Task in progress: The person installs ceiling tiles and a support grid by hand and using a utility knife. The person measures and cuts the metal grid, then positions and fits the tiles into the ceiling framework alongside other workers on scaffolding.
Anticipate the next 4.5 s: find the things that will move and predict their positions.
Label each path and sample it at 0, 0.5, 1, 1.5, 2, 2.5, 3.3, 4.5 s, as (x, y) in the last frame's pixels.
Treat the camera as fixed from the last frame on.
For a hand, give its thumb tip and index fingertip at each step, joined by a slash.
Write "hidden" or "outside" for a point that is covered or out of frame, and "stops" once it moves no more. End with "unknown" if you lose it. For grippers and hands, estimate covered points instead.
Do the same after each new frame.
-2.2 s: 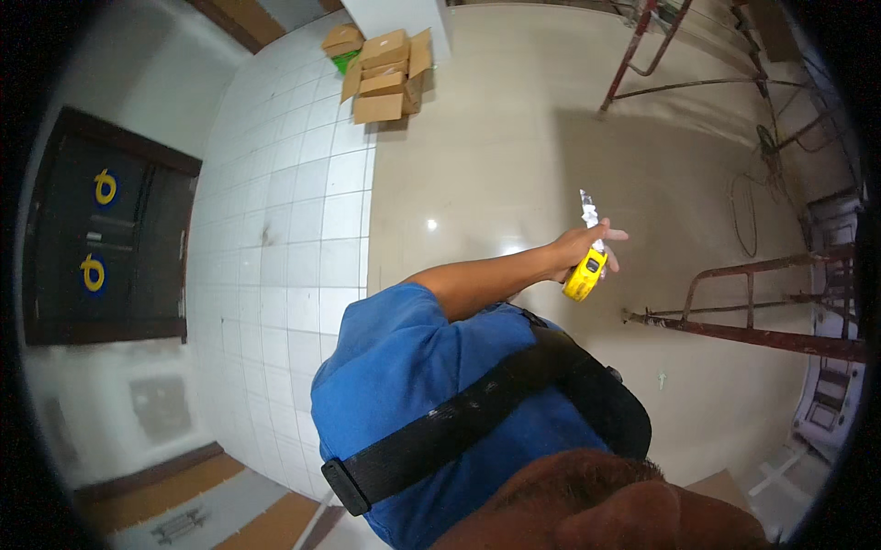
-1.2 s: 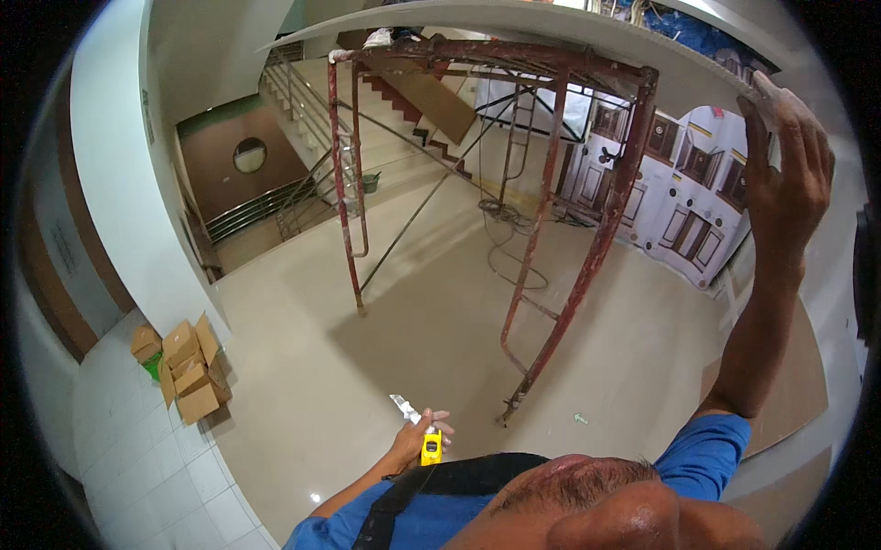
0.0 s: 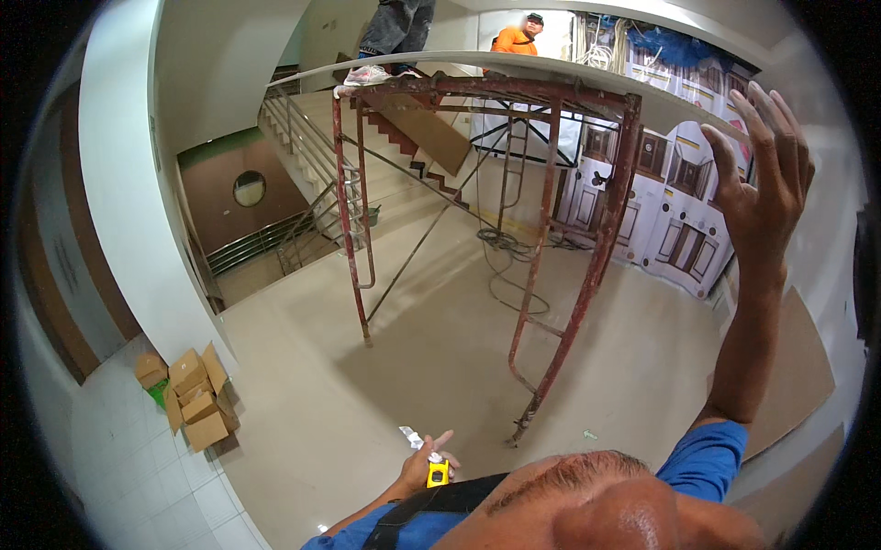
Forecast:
yellow tape measure: (438, 474) (449, 503) (542, 535) (557, 527) (543, 505) (579, 503) (622, 525) (564, 89)
white utility knife: (413, 437) (443, 466) (540, 503) (554, 497) (538, 470) (568, 458) (642, 471) (675, 329)
large gypsum ceiling board: (516, 63) (530, 73) (530, 73) (530, 73) (530, 73) (530, 73) hidden outside
left hand: (423, 435)/(445, 435) (455, 474)/(477, 481) (558, 510)/(564, 516) (575, 501)/(579, 507) (560, 472)/(565, 476) (591, 457)/(594, 456) (650, 483)/(637, 500) (600, 44)/(521, 12)
right hand: (722, 136)/(735, 97) (776, 248)/(792, 218) (806, 471)/(805, 467) unknown

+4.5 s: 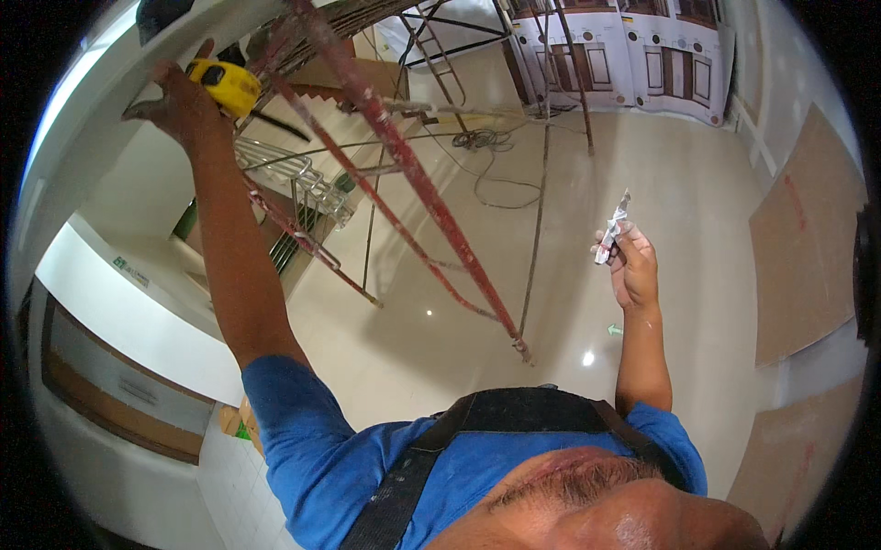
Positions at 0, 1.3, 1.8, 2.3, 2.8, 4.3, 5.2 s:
yellow tape measure: (227, 87) (188, 56) (218, 52) (240, 71) (271, 56) (272, 53) hidden
white utility knife: (614, 230) (663, 185) (656, 199) (675, 196) (679, 200) (684, 188) (684, 189)
large gypsum ceiling board: (151, 55) (94, 80) (138, 48) (156, 58) (125, 79) (111, 150) (100, 142)
left hand: (158, 73)/(147, 89) (139, 23)/(129, 44) (199, 16)/(146, 50) (244, 41)/(212, 40) (271, 18)/(257, 23) (220, 41)/(232, 34) (190, 28)/(207, 19)
right hand: (620, 226)/(612, 224) (669, 184)/(663, 180) (663, 201)/(658, 194) (680, 197)/(677, 189) (682, 204)/(682, 191) (687, 193)/(686, 181) (687, 193)/(687, 183)

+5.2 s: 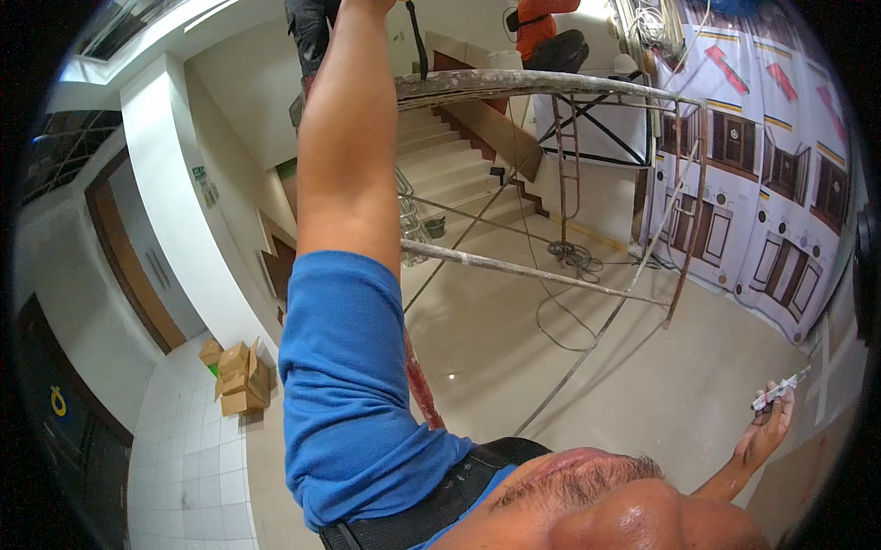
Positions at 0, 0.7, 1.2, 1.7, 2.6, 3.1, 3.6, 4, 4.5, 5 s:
yellow tape measure: hidden hidden hidden (436, 12) (551, 512) (611, 530) (666, 540) (705, 542) hidden hidden
white utility knife: (778, 390) (781, 404) (778, 405) (762, 435) hidden hidden hidden hidden hidden hidden
large gypsum ceiling board: (241, 11) (244, 46) (240, 33) hidden hidden hidden hidden hidden hidden hidden
left hand: outside outside outside (476, 25)/(487, 40) (572, 520)/(555, 533) (683, 539)/(662, 549) (721, 520)/(700, 531) outside unknown
right hand: (780, 397)/(782, 384) (783, 410)/(785, 397) (778, 409)/(782, 397) (769, 429)/(771, 415) unknown

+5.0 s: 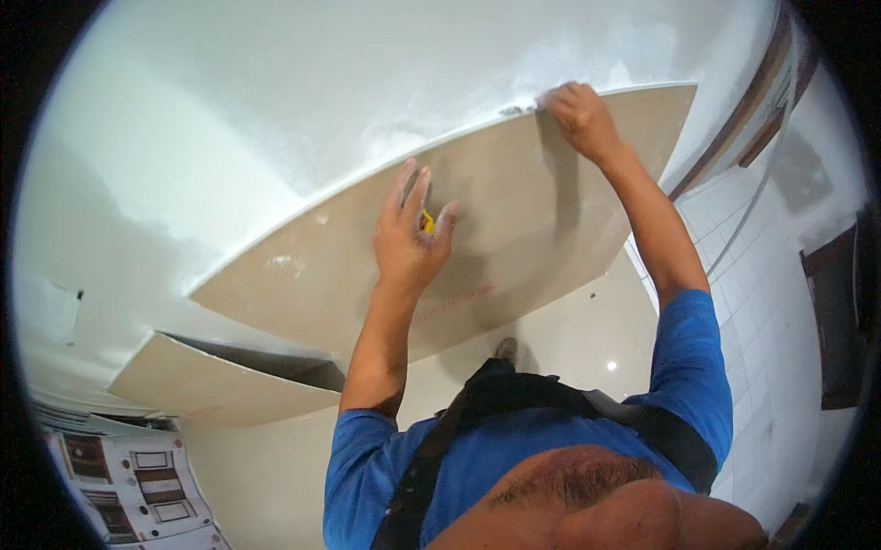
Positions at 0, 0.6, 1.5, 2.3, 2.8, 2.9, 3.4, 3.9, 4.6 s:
yellow tape measure: (427, 223) (432, 213) (438, 202) (688, 242) (525, 541) outside outside hidden hidden
white utility knife: (530, 107) (481, 116) (454, 113) (454, 113) hidden hidden hidden hidden hidden
long gray metal channel: (780, 137) (780, 137) (780, 137) (701, 11) hidden hidden hidden hidden hidden
left hand: (451, 206)/(426, 171) (467, 159)/(434, 138) (424, 154)/(380, 147) (711, 201)/(680, 178) outside outside outside unknown
right hand: (559, 113)/(543, 101) (525, 112)/(510, 101) (645, 88)/(648, 75) (685, 140)/(665, 149) (524, 500)/(423, 481) (487, 485)/(423, 464) (404, 453)/(397, 444) (349, 504)/(349, 494) outside

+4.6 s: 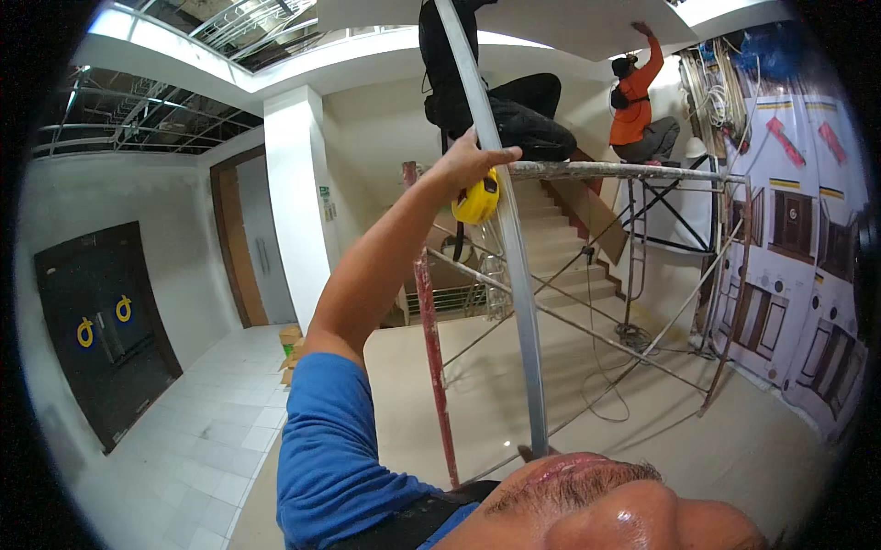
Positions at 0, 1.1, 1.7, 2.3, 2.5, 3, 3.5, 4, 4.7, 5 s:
yellow tape measure: (476, 198) (456, 167) (592, 196) (605, 194) (608, 194) (619, 199) (628, 272) (628, 213) (607, 169) (604, 165)
long gray metal channel: (498, 179) (490, 190) (605, 192) (615, 188) (619, 188) (619, 187) (610, 203) (604, 188) (608, 174) (608, 168)
left hand: (519, 151)/(500, 137) (475, 129)/(463, 102) (616, 171)/(580, 136) (624, 176)/(610, 158) (626, 175)/(614, 159) (635, 179)/(626, 169) (638, 241)/(632, 241) (641, 210)/(628, 185) (625, 158)/(605, 127) (622, 153)/(603, 123)
right hand: (518, 452)/(531, 460) (472, 466)/(481, 476) (565, 463)/(584, 454) (614, 362)/(629, 352) (622, 341)/(634, 331) (637, 321)/(640, 313) (634, 306)/(638, 293) (629, 310)/(636, 299) (624, 304)/(633, 291) (624, 302)/(635, 288)

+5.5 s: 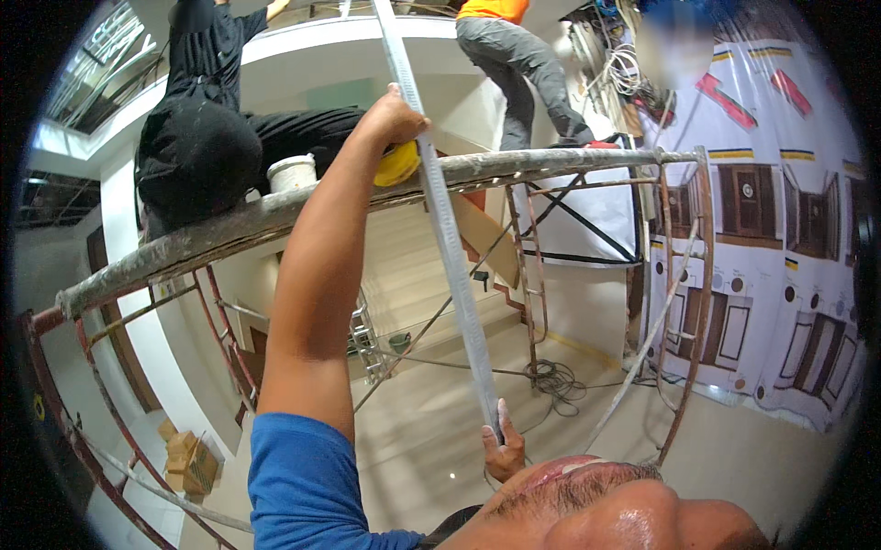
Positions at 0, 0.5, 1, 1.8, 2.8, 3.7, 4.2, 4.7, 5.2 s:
yellow tape measure: (396, 164) (391, 153) (381, 180) (336, 151) (320, 151) (319, 152) (320, 150) (300, 155) (323, 149)
long gray metal channel: (435, 186) (422, 180) (412, 181) (403, 170) (387, 158) (386, 159) (390, 162) (376, 181) (389, 163)
left hand: (419, 126)/(397, 92) (417, 109)/(373, 74) (418, 138)/(362, 95) (408, 134)/(368, 85) (395, 135)/(357, 85) (394, 137)/(356, 86) (395, 135)/(358, 87) (382, 136)/(347, 92) (397, 135)/(357, 82)
right hand: (481, 430)/(499, 402) (472, 417)/(488, 389) (455, 402)/(472, 369) (449, 399)/(466, 366) (433, 399)/(449, 365) (430, 398)/(441, 364) (431, 398)/(444, 366) (421, 410)/(435, 375) (436, 401)/(445, 371)

